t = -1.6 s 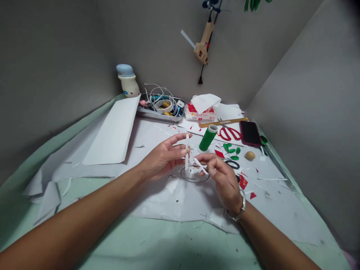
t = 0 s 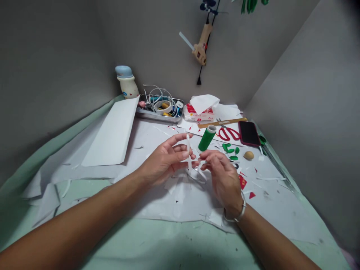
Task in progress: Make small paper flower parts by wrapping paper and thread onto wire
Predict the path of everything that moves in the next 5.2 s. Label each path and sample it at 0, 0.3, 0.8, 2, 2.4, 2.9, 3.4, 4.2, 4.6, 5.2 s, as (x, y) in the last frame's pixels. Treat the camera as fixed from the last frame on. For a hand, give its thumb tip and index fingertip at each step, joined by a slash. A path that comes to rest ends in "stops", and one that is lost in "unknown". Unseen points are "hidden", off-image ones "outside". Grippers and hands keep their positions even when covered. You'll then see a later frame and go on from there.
narrow red and white paper strip: (189, 151) (187, 149) (185, 148) (184, 149) (183, 149) (181, 148) (181, 146) (182, 147) (181, 147) (185, 148)
left hand: (192, 154)/(192, 137) (190, 152)/(190, 134) (188, 150)/(187, 134) (187, 149)/(183, 134) (185, 148)/(181, 134) (184, 147)/(180, 133) (183, 146)/(178, 132) (186, 148)/(181, 131) (185, 149)/(179, 132) (189, 154)/(186, 134)
right hand: (212, 158)/(204, 164) (214, 154)/(204, 161) (202, 164)/(217, 175) (196, 173)/(207, 187) (194, 175)/(200, 190) (191, 178)/(197, 193) (192, 177)/(197, 190) (193, 177)/(192, 188) (192, 178)/(192, 190) (197, 174)/(197, 171)

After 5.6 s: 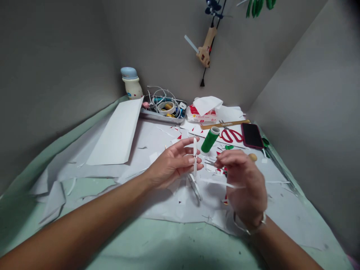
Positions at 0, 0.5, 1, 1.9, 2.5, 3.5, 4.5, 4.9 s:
thin roll of white tape: (194, 188) (194, 198) (197, 201) (199, 199) (199, 196) (195, 181) (196, 178) (192, 172)
narrow red and white paper strip: (195, 155) (200, 163) (203, 169) (201, 174) (199, 171) (188, 147) (194, 158) (188, 155)
left hand: (197, 161)/(198, 141) (200, 169)/(205, 150) (203, 175)/(209, 155) (203, 179)/(211, 161) (202, 177)/(211, 159) (190, 150)/(186, 132) (197, 159)/(196, 162) (192, 153)/(191, 158)
right hand: (239, 165)/(221, 165) (209, 168)/(199, 164) (207, 172)/(198, 167) (206, 174)/(198, 173) (207, 173)/(200, 156) (194, 171)/(191, 173) (196, 165)/(196, 168) (203, 161)/(195, 172)

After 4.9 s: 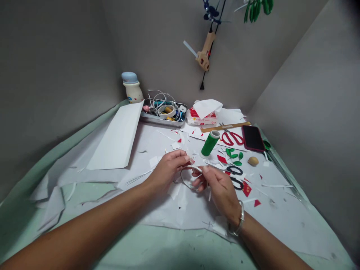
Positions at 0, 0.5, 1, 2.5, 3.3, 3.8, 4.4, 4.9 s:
thin roll of white tape: (192, 178) (190, 181) (191, 183) (183, 161) (184, 159) (189, 163) stops
narrow red and white paper strip: (188, 160) (188, 156) (188, 154) (171, 143) (169, 139) (174, 142) stops
black-handled scissors: (232, 175) (232, 175) (227, 173) (209, 182) (189, 178) stops
left hand: (192, 158)/(191, 163) (190, 157)/(190, 165) (189, 160)/(188, 167) (172, 145)/(171, 147) (176, 148)/(174, 152) (181, 152)/(180, 156) stops
right hand: (203, 166)/(195, 177) (195, 175)/(195, 188) (233, 174)/(229, 169) (212, 190)/(195, 178) (201, 175)/(181, 182) stops

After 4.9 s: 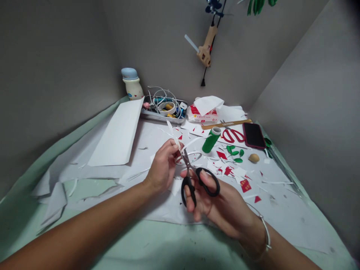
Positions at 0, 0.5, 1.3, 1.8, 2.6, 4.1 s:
thin roll of white tape: (190, 159) (183, 175) (183, 175) (220, 169) (213, 171) (213, 171)
narrow red and white paper strip: (174, 137) (170, 134) (175, 136) (182, 136) (201, 159) (208, 156)
black-handled scissors: (192, 173) (199, 174) (196, 184) (224, 173) (222, 176) (222, 176)
left hand: (181, 147)/(179, 151) (176, 146)/(178, 146) (182, 149)/(182, 152) (185, 149)/(184, 152) (194, 168)/(194, 174) (185, 144)/(183, 145)
right hand: (200, 171)/(183, 176) (212, 171)/(192, 183) (202, 197)/(198, 156) (233, 180)/(228, 175) (216, 156)/(212, 159) (219, 152)/(218, 155)

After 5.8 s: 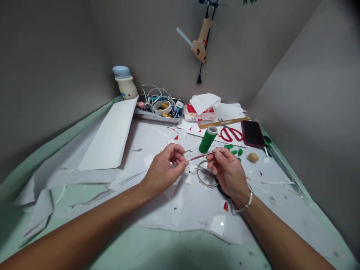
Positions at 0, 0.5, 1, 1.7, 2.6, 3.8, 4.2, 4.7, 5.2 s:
narrow red and white paper strip: (202, 156) (205, 153) (199, 156) (192, 158) (192, 165) (192, 167) stops
left hand: (187, 162)/(186, 156) (190, 160)/(187, 162) (187, 158)/(186, 149) (186, 163)/(193, 157) (189, 168)/(192, 170) (189, 169)/(195, 170) (189, 172)/(194, 175) stops
right hand: (216, 152)/(214, 154) (219, 150)/(218, 153) (210, 152)/(206, 155) (203, 161)/(202, 153) (195, 167)/(195, 164) (197, 170)/(193, 172) stops

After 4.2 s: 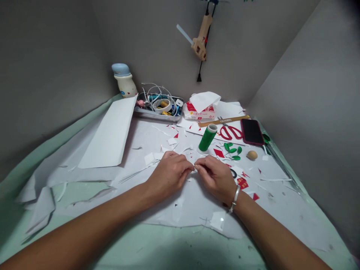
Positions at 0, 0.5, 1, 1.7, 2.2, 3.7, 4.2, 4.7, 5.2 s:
left hand: (189, 169)/(194, 172) (188, 167)/(192, 170) (187, 168)/(192, 170) (187, 163)/(191, 165) (188, 163)/(191, 166) (188, 165)/(193, 167) (190, 170)/(194, 166) (186, 165)/(189, 169) (186, 167)/(189, 170)

